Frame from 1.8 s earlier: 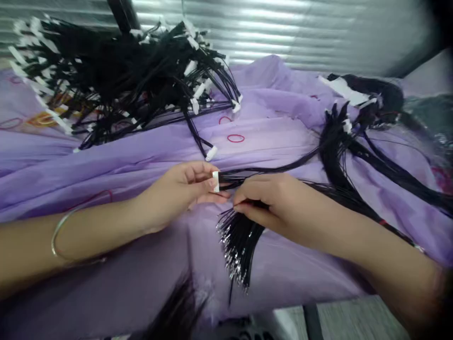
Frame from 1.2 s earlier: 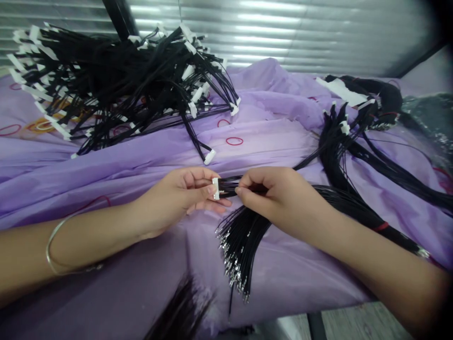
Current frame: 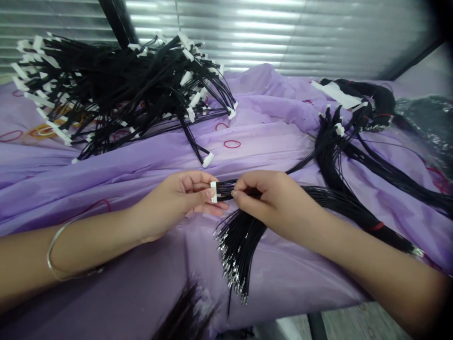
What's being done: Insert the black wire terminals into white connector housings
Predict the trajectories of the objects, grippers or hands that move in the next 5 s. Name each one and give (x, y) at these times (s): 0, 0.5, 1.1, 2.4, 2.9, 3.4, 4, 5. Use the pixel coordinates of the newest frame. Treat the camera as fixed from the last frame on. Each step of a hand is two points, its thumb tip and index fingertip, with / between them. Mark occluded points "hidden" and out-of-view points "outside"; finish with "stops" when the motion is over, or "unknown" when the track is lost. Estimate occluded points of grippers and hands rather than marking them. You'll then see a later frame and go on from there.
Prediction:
black wire with metal terminal: (230, 194) (225, 198) (223, 198) (221, 197) hidden hidden hidden hidden
right hand: (237, 197)/(240, 207) (232, 200)/(233, 207) (230, 196)/(233, 204) (227, 194)/(229, 202) (241, 217)/(239, 222) (231, 197)/(230, 200) (228, 195)/(228, 184) (241, 206)/(240, 207)

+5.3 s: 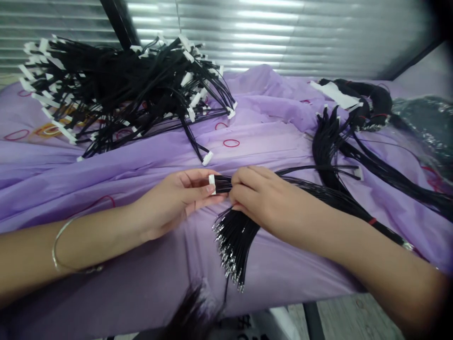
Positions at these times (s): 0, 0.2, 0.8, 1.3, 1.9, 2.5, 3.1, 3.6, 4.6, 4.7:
left hand: (219, 188)/(223, 177) (222, 191)/(226, 184) (223, 194)/(225, 186) (219, 186)/(221, 182) (220, 189)/(223, 182) (221, 192)/(226, 187) stops
right hand: (238, 203)/(235, 206) (236, 194)/(234, 199) (233, 188)/(233, 194) (233, 207)/(232, 215) (234, 199)/(228, 206) (237, 193)/(238, 201) (240, 194)/(239, 200) (241, 193)/(238, 199) (236, 193)/(236, 201) (236, 193)/(236, 202)

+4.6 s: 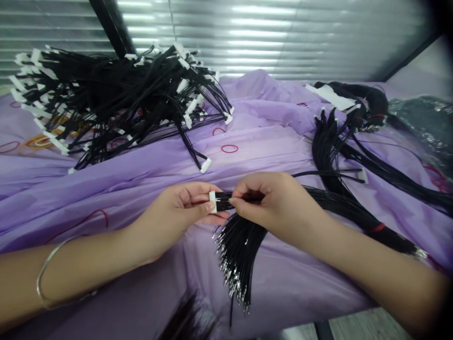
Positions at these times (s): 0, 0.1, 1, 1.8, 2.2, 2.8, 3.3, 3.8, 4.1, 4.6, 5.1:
right hand: (237, 201)/(237, 211) (237, 202)/(237, 212) (237, 199)/(237, 212) (236, 196)/(234, 194) (232, 196)/(229, 199) (250, 176)/(246, 179) (231, 198)/(231, 203) (231, 196)/(229, 200) (244, 195)/(240, 199) (235, 199)/(233, 202) (229, 198)/(228, 202)

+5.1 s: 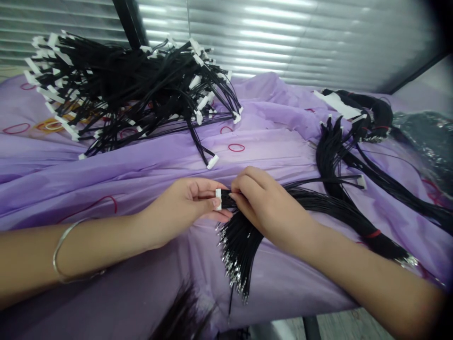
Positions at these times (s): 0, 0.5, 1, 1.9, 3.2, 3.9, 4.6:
white connector with black wires: (219, 199) (217, 188) (217, 189) (217, 191) (217, 188) (216, 189) (218, 193)
left hand: (228, 202)/(234, 193) (224, 192)/(229, 185) (226, 192)/(229, 183) (227, 194)/(234, 188) (224, 191)/(228, 182) (226, 191)/(230, 183) (227, 195)/(232, 187)
right hand: (234, 195)/(233, 198) (245, 216)/(243, 220) (242, 209)/(233, 213) (245, 202)/(240, 207) (241, 209)/(238, 213) (241, 206)/(241, 211) (244, 199)/(244, 208)

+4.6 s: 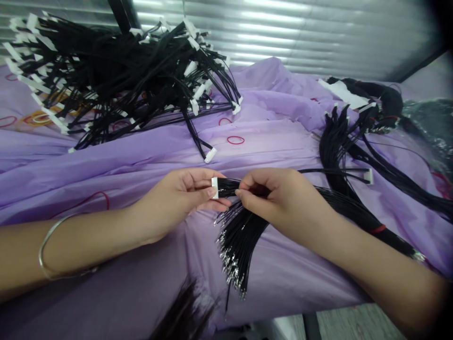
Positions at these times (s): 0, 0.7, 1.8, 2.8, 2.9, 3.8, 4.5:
white connector with black wires: (216, 188) (216, 188) (217, 188) (217, 186) (214, 180) (217, 188) (213, 178)
left hand: (225, 190)/(231, 182) (226, 192)/(232, 185) (227, 190)/(232, 185) (226, 191)/(232, 181) (221, 184)/(228, 177) (225, 193)/(233, 183) (220, 182)/(225, 173)
right hand: (243, 195)/(243, 204) (239, 195)/(238, 204) (235, 192)/(233, 195) (232, 188)/(229, 190) (235, 191)/(234, 191) (237, 197)/(241, 203) (233, 203)/(228, 207)

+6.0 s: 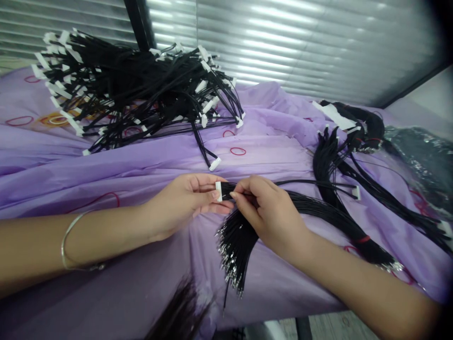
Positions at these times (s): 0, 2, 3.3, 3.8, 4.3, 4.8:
white connector with black wires: (219, 191) (73, 157) stops
white connector with black wires: hidden hidden (194, 166) (217, 182) (219, 178) (221, 180)
left hand: (230, 194)/(234, 189) (237, 269)/(254, 220) (207, 154)/(212, 151) (225, 184)/(233, 171) (224, 181)/(230, 175) (227, 181)/(232, 174)

